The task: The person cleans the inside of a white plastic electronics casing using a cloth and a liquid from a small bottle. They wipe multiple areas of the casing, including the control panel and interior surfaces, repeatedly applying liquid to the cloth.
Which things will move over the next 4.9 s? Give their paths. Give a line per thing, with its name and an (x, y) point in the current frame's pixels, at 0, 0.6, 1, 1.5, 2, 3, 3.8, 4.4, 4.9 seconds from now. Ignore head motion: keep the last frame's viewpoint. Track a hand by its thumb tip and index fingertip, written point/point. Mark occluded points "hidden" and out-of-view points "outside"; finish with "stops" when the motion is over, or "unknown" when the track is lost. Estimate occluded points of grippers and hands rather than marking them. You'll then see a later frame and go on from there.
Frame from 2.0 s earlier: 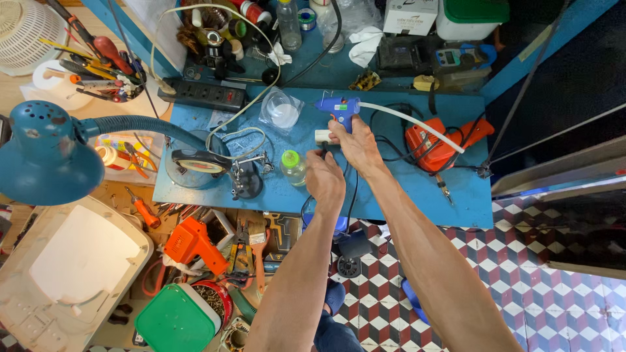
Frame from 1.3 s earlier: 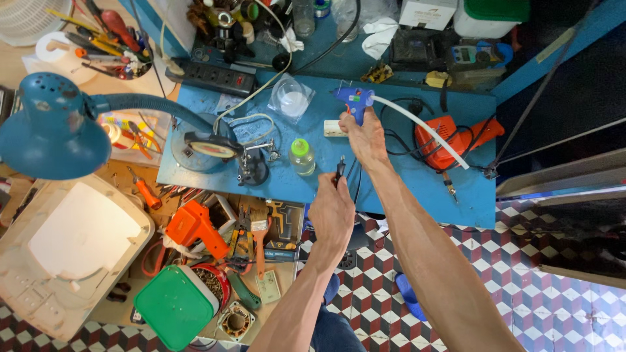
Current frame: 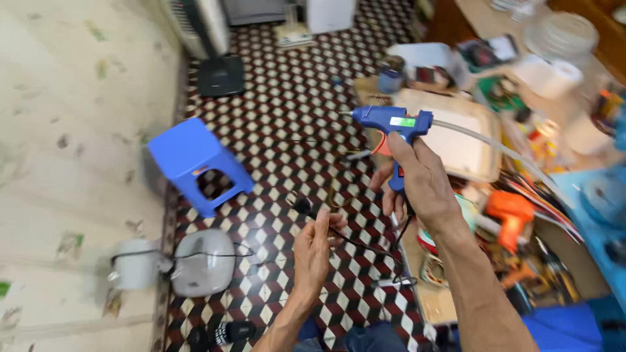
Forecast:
blue hot glue gun with cord: (396, 127) (163, 171) (68, 174) outside outside hidden outside outside outside
left hand: (321, 216)/(341, 222) (160, 187)/(128, 128) (96, 187)/(23, 136) outside outside unknown
right hand: (398, 141)/(387, 146) (179, 174)/(172, 165) (104, 176)/(70, 144) outside outside unknown

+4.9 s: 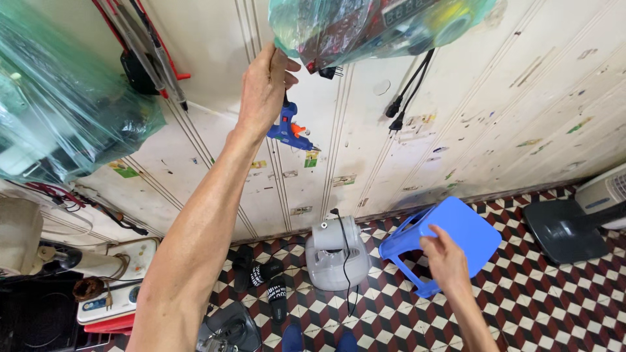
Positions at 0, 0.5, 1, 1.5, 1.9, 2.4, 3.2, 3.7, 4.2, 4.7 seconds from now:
blue hot glue gun with cord: (290, 129) (293, 133) (293, 133) (300, 140) (316, 133) (309, 128) hidden hidden hidden hidden
left hand: (283, 47)/(290, 49) (242, 95)/(235, 78) (292, 116)/(269, 95) (305, 84)/(305, 92) (310, 89)/(311, 88) (307, 99)/(305, 97) (447, 342)/outside outside outside outside
right hand: (426, 241)/(432, 227) (402, 297)/(409, 284) (381, 315)/(388, 300) (386, 340)/(393, 324) (385, 345)/(391, 329) (382, 346)/(390, 333) outside outside outside outside

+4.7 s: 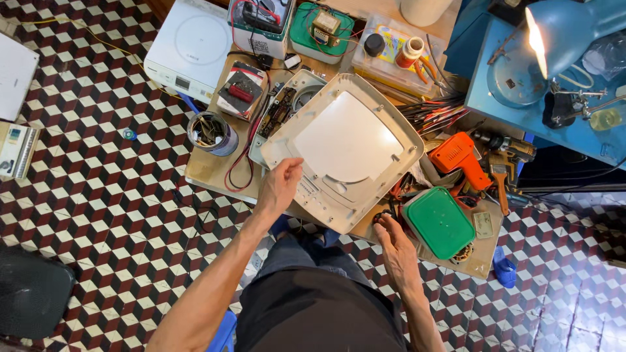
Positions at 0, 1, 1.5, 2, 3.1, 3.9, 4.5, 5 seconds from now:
crumpled white cloth: (419, 174) hidden hidden hidden (423, 171) (420, 169) (428, 182) (415, 175)
left hand: (299, 171)/(300, 164) (342, 91)/(340, 93) (386, 228)/(382, 220) (417, 277)/(433, 278) (310, 195)/(296, 178) (394, 163)/(406, 151) (427, 165)/(426, 168) (415, 156)/(412, 155)
right hand: (381, 229)/(384, 218) (372, 208)/(378, 210) (397, 274)/(403, 282) (387, 301)/(388, 312) (419, 180)/(417, 177) (432, 178)/(422, 167) (437, 181)/(426, 173) (429, 180)/(421, 171)

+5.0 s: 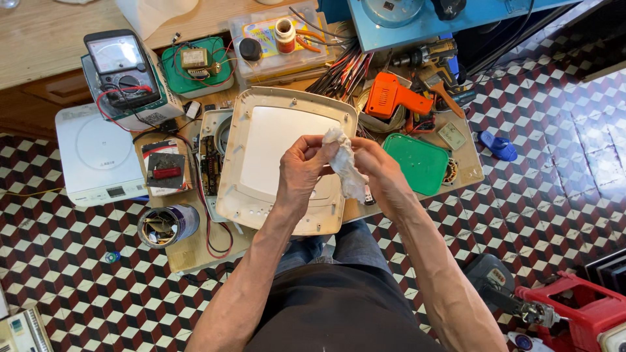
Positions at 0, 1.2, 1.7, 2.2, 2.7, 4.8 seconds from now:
crumpled white cloth: (343, 161) (365, 143) (425, 67) (402, 80) (387, 95) (409, 81)
left hand: (331, 145)/(331, 141) (358, 138)/(367, 140) (425, 75)/(425, 78) (399, 67)/(399, 75) (384, 89)/(382, 92) (403, 83)/(405, 86)
right hand: (358, 158)/(349, 148) (377, 144)/(370, 139) (433, 73)/(419, 74) outside outside outside

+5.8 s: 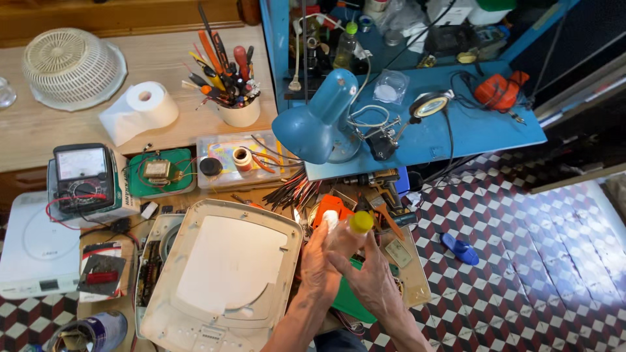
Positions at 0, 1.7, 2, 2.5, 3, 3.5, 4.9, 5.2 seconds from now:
crumpled white cloth: (330, 220) (346, 185) (277, 244) (242, 268) (261, 258) (281, 242) (304, 285) (325, 280)
clear bottle with yellow neck: (346, 238) (353, 204) (286, 263) (258, 268) (268, 313) (298, 267) (321, 289) (340, 284)
yellow bottle cap: (362, 222) (364, 179) (288, 238) (241, 246) (231, 286) (281, 256) (314, 286) (335, 278)
small white tissue wad: (418, 38) (482, 119) (347, 208) (314, 206) stops
left hand: (321, 226)/(335, 219) (337, 184)/(352, 184) (268, 254)/(283, 246) (237, 264)/(247, 256) (244, 275)/(265, 252) (305, 249)/(289, 245) (329, 297)/(316, 268) (345, 283)/(334, 263)
right hand: (333, 254)/(353, 222) (470, 101)/(472, 102) (334, 226)/(333, 214) (241, 291)/(256, 261) (272, 329)/(253, 308) (293, 277)/(311, 252) (313, 301)/(324, 278) (332, 289)/(344, 268)

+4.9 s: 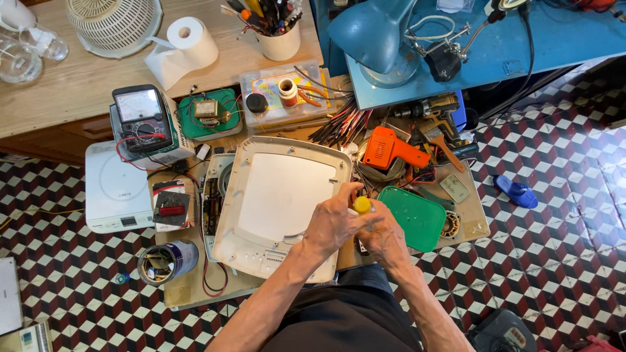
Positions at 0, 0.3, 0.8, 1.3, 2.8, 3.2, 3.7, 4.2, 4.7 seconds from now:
crumpled white cloth: (350, 208) (371, 203) (390, 161) (397, 136) (276, 215) outside outside outside outside
clear bottle with yellow neck: (366, 215) (385, 209) (402, 167) (409, 145) (318, 213) (235, 333) outside outside outside
yellow bottle cap: (362, 204) (383, 194) (415, 137) (432, 105) (353, 125) (353, 125) hidden hidden hidden
left hand: (376, 218)/(361, 193) (392, 204)/(379, 188) (412, 164)/(404, 143) (417, 136)/(410, 115) (280, 220)/(276, 198) outside outside outside outside
right hand: (357, 229)/(366, 209) (375, 217)/(387, 197) (393, 184)/(404, 158) (397, 163)/(410, 143) (325, 235)/(319, 195) (254, 347)/(223, 312) outside outside outside

